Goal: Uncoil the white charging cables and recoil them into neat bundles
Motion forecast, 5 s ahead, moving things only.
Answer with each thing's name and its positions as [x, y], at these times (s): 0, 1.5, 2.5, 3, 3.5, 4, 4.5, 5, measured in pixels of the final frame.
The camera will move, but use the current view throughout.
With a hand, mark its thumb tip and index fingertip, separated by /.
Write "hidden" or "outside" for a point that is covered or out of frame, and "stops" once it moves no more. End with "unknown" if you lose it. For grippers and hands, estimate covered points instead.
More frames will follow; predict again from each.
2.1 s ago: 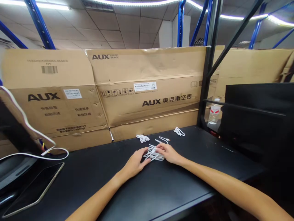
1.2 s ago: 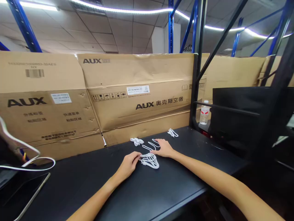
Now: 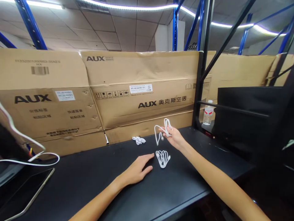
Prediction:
white charging cable: [164, 131] [144, 159] [144, 161] [149, 154] [149, 162] [146, 152] [145, 154] [146, 157]
left hand: [150, 166]/[153, 154] [135, 174]/[134, 153] [135, 159]/[134, 162] [128, 148]/[130, 151] [146, 165]/[149, 167] [138, 157]/[138, 160] [136, 153]/[138, 154] [140, 157]/[141, 161]
right hand: [165, 128]/[165, 128] [157, 167]/[155, 148] [155, 158]/[157, 159] [167, 149]/[163, 150] [156, 155]/[152, 156] [167, 138]/[165, 134] [160, 141]/[160, 146] [154, 153]/[154, 155]

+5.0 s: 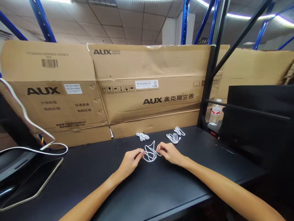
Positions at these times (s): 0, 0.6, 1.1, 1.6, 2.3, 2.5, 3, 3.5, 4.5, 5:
white charging cable: [150, 153] [151, 158] [153, 159] [155, 156] [148, 145] [147, 147] [145, 148] [144, 149] [149, 156] [153, 156]
left hand: [144, 153]/[145, 156] [145, 152]/[144, 159] [139, 146]/[141, 152] [147, 172]/[148, 155] [126, 138]/[126, 146] [122, 139]/[123, 145] [119, 137]/[117, 143] [124, 140]/[120, 146] [143, 151]/[145, 150] [150, 153]/[150, 158]
right hand: [158, 150]/[158, 152] [158, 146]/[159, 148] [164, 144]/[165, 145] [161, 142]/[165, 147] [169, 136]/[170, 139] [169, 136]/[172, 139] [170, 138]/[176, 140] [171, 157]/[175, 153] [159, 164]/[168, 159] [153, 149]/[152, 158]

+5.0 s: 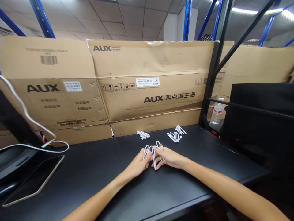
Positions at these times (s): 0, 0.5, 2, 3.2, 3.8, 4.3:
left hand: [151, 152]/[150, 157] [155, 155]/[159, 152] [153, 159]/[156, 153] [123, 142]/[122, 143] [120, 140]/[118, 142] [125, 140]/[125, 143]
right hand: [154, 147]/[153, 157] [150, 156]/[151, 153] [153, 158]/[156, 166] [156, 152]/[160, 158] stops

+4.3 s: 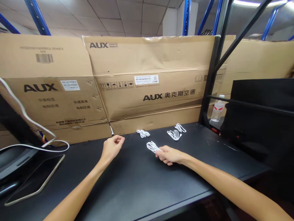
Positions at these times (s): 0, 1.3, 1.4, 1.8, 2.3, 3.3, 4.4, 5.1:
white charging cable: [154, 148] [153, 149] [152, 150] [152, 154] [152, 150] [152, 149] [152, 149] [154, 155]
black twist tie: [122, 139] [155, 152] [156, 153] [156, 156] [156, 153] [153, 155] stops
left hand: [124, 139]/[124, 141] [155, 157]/[153, 157] [155, 157]/[153, 149] [157, 159]/[158, 161] [154, 155]/[153, 165] [154, 157]/[156, 159] [152, 155]/[153, 161] [146, 158]/[151, 162]
right hand: [155, 151]/[158, 157] [155, 145]/[160, 154] [155, 146]/[158, 157] [153, 149]/[159, 161] [154, 146]/[161, 158] [152, 152]/[155, 158] [152, 150]/[156, 156] [153, 150]/[155, 154]

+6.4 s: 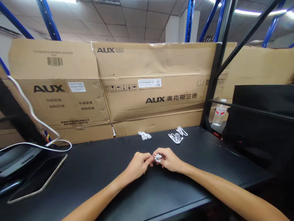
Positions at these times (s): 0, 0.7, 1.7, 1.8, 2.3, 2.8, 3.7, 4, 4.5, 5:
white charging cable: [175, 138] [175, 138] [175, 138] [175, 138] [175, 138] [175, 138] [162, 142] [150, 146] [154, 151] [154, 151]
white charging cable: [158, 158] [156, 152] [153, 161] [153, 161] [139, 139] [139, 136] stops
left hand: [154, 157]/[153, 165] [154, 155]/[152, 165] [154, 163]/[152, 158] [154, 163]/[154, 161] [140, 144]/[138, 142] [148, 162]/[149, 149] [148, 162]/[148, 149] [148, 161]/[147, 148] [146, 166]/[147, 148] [148, 163]/[148, 150]
right hand: [154, 160]/[154, 159] [154, 157]/[154, 157] [158, 164]/[157, 165] [159, 164]/[155, 162] [159, 155]/[158, 151] [158, 166]/[155, 149] [163, 155]/[161, 146] [157, 160]/[157, 145] [160, 161]/[159, 145] [160, 158]/[159, 150]

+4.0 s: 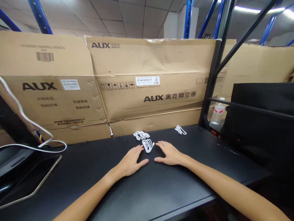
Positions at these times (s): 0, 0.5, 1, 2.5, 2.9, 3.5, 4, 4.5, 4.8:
white charging cable: [148, 145] [152, 151] [152, 151] [151, 147] [151, 156] [151, 158] [152, 160] [155, 155] [154, 145]
left hand: [147, 161]/[145, 148] [145, 166]/[146, 148] [146, 163]/[146, 149] [147, 151]/[141, 144] [150, 155]/[147, 149] [151, 154]/[151, 151] [152, 158]/[151, 162] [152, 164]/[152, 165] [143, 149]/[142, 150]
right hand: [155, 160]/[155, 144] [159, 161]/[158, 144] [158, 157]/[157, 149] [159, 146]/[155, 147] [156, 153]/[155, 157] [154, 149]/[157, 153] [156, 147]/[158, 149] [159, 142]/[161, 145] [164, 140]/[166, 141]

